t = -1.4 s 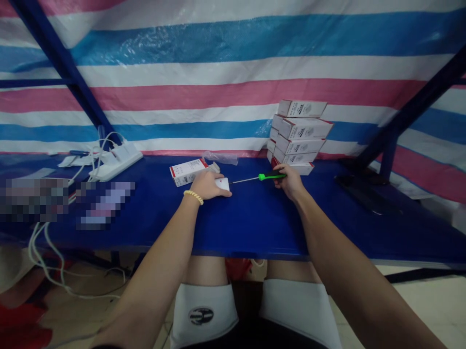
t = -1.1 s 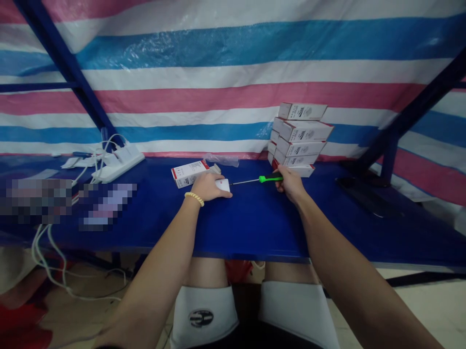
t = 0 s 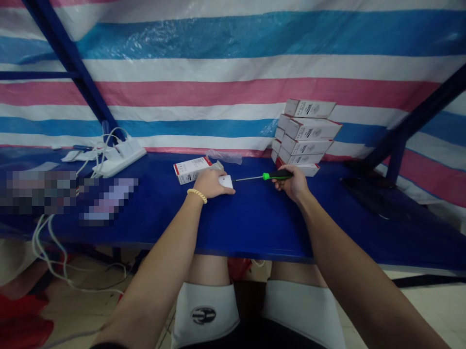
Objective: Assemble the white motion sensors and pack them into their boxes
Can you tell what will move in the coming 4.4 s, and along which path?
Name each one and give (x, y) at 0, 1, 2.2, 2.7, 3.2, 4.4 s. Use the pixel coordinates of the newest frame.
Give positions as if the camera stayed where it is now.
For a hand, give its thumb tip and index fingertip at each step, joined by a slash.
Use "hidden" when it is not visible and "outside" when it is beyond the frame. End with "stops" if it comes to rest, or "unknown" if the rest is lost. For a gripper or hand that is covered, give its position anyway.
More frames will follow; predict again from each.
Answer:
green and black screwdriver: (268, 176) (271, 176) (276, 173) (274, 174) hidden (290, 172)
white sensor body with red circuit board: (224, 182) (225, 182) (228, 188) (230, 190) (230, 190) (213, 187)
white sensor cover: (224, 179) (225, 179) (229, 185) (229, 186) (230, 187) (213, 183)
left hand: (234, 191)/(227, 175) (235, 192)/(228, 175) (237, 196)/(231, 181) (242, 182)/(238, 182) (240, 179)/(232, 180) (253, 182)/(246, 184)
right hand: (285, 163)/(281, 168) (279, 163)/(282, 167) (286, 170)/(291, 163) (285, 170)/(290, 164) unknown

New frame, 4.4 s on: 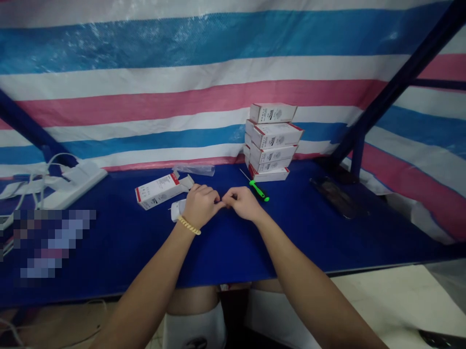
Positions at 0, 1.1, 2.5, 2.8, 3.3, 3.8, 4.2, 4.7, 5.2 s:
white sensor body with red circuit board: (181, 211) (219, 208) stops
white sensor cover: (180, 207) (213, 203) (216, 192) (212, 193) (208, 191) (204, 190) (201, 190) (196, 193) (196, 193)
left hand: (223, 199)/(216, 202) (217, 219)/(217, 193) (210, 191)/(212, 191) (208, 190)/(208, 184) (205, 189)/(204, 182) (201, 186)/(203, 185) (201, 189)/(198, 184) (202, 211)/(204, 209) (202, 210)/(203, 212)
right hand: (223, 198)/(224, 203) (220, 214)/(216, 192) (232, 176)/(235, 191) (230, 184)/(233, 189) (233, 188)/(236, 180) (227, 191)/(225, 180) (227, 193)/(225, 181) (226, 218)/(224, 200) (227, 223)/(221, 202)

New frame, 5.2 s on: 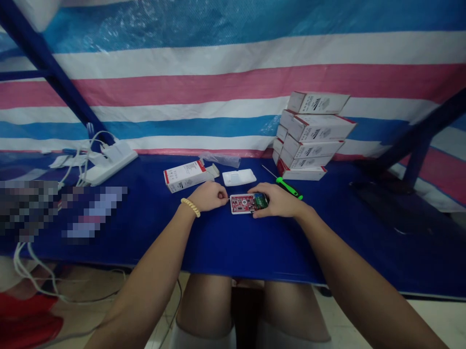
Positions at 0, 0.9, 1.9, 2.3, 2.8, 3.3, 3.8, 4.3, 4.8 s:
white sensor body with red circuit board: (248, 203) (247, 185) (240, 198) (235, 197) (235, 194) (242, 187) (243, 199) stops
green battery pack: (260, 201) (260, 192) (237, 210) (226, 208) (228, 204) (249, 199) (256, 203) (259, 200) (261, 196)
left hand: (226, 200)/(227, 202) (233, 177)/(232, 192) (239, 185)/(241, 188) (240, 183)/(239, 192) (237, 183)/(236, 185) (235, 182)/(224, 161) (238, 210)/(240, 188) (243, 216)/(240, 196) (243, 214)/(239, 197)
right hand: (253, 217)/(247, 194) (245, 200)/(249, 175) (249, 184)/(247, 180) (252, 188)/(255, 189) (251, 186)/(253, 188) (248, 194)/(242, 184) (250, 195)/(244, 190) (254, 217)/(246, 194) (255, 207)/(253, 190)

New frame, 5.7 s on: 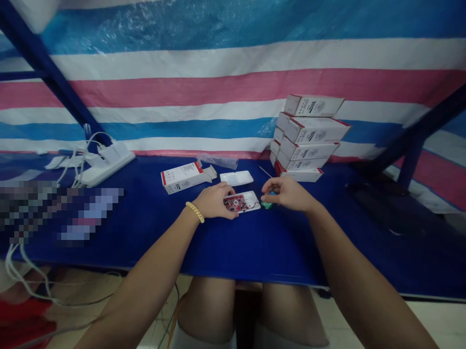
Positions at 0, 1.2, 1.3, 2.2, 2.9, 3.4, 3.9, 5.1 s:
green and black screwdriver: (267, 174) (308, 159) (305, 167) (274, 171) (240, 162) (241, 167) (247, 163) (245, 168)
white sensor body with red circuit board: (241, 203) (247, 207) (250, 210) (255, 212) (250, 202) stops
left hand: (237, 215)/(234, 196) (242, 220)/(242, 197) (244, 222)/(246, 200) (247, 222)/(249, 208) (246, 213)/(241, 202) (245, 213)/(241, 200) stops
right hand: (259, 199)/(262, 194) (321, 151)/(314, 147) (329, 153)/(315, 150) (282, 165)/(270, 149) (235, 149)/(236, 139) (232, 158)/(237, 157) (244, 158)/(238, 148) (238, 160)/(243, 160)

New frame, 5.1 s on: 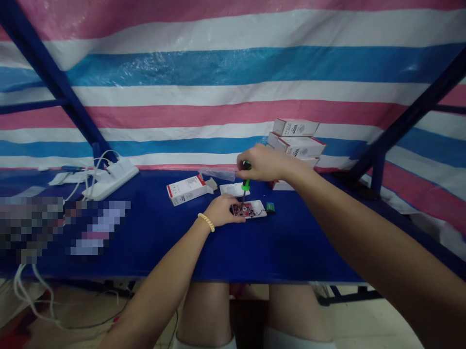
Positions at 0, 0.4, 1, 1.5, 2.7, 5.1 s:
green and black screwdriver: (246, 181) (284, 174) (280, 190) (274, 188) (249, 181) (296, 210)
left hand: (246, 221)/(242, 207) (246, 217)/(242, 205) (245, 221)/(242, 210) (245, 222)/(241, 211) (244, 221)/(240, 211) (229, 193)/(222, 200)
right hand: (239, 174)/(243, 174) (289, 168)/(291, 166) (282, 179)/(286, 179) (274, 179)/(278, 178) (245, 182)/(238, 169) (363, 227)/(381, 225)

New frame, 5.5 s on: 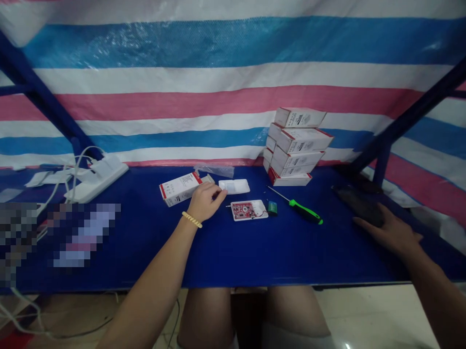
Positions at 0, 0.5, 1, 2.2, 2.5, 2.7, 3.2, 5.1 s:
black smartphone: (358, 205) (356, 204) (355, 204) (363, 210) (361, 209) (360, 208) (357, 206) (384, 208)
right hand: (358, 213)/(375, 205) (353, 212)/(361, 199) (356, 208)/(363, 201) (360, 220)/(375, 210) unknown

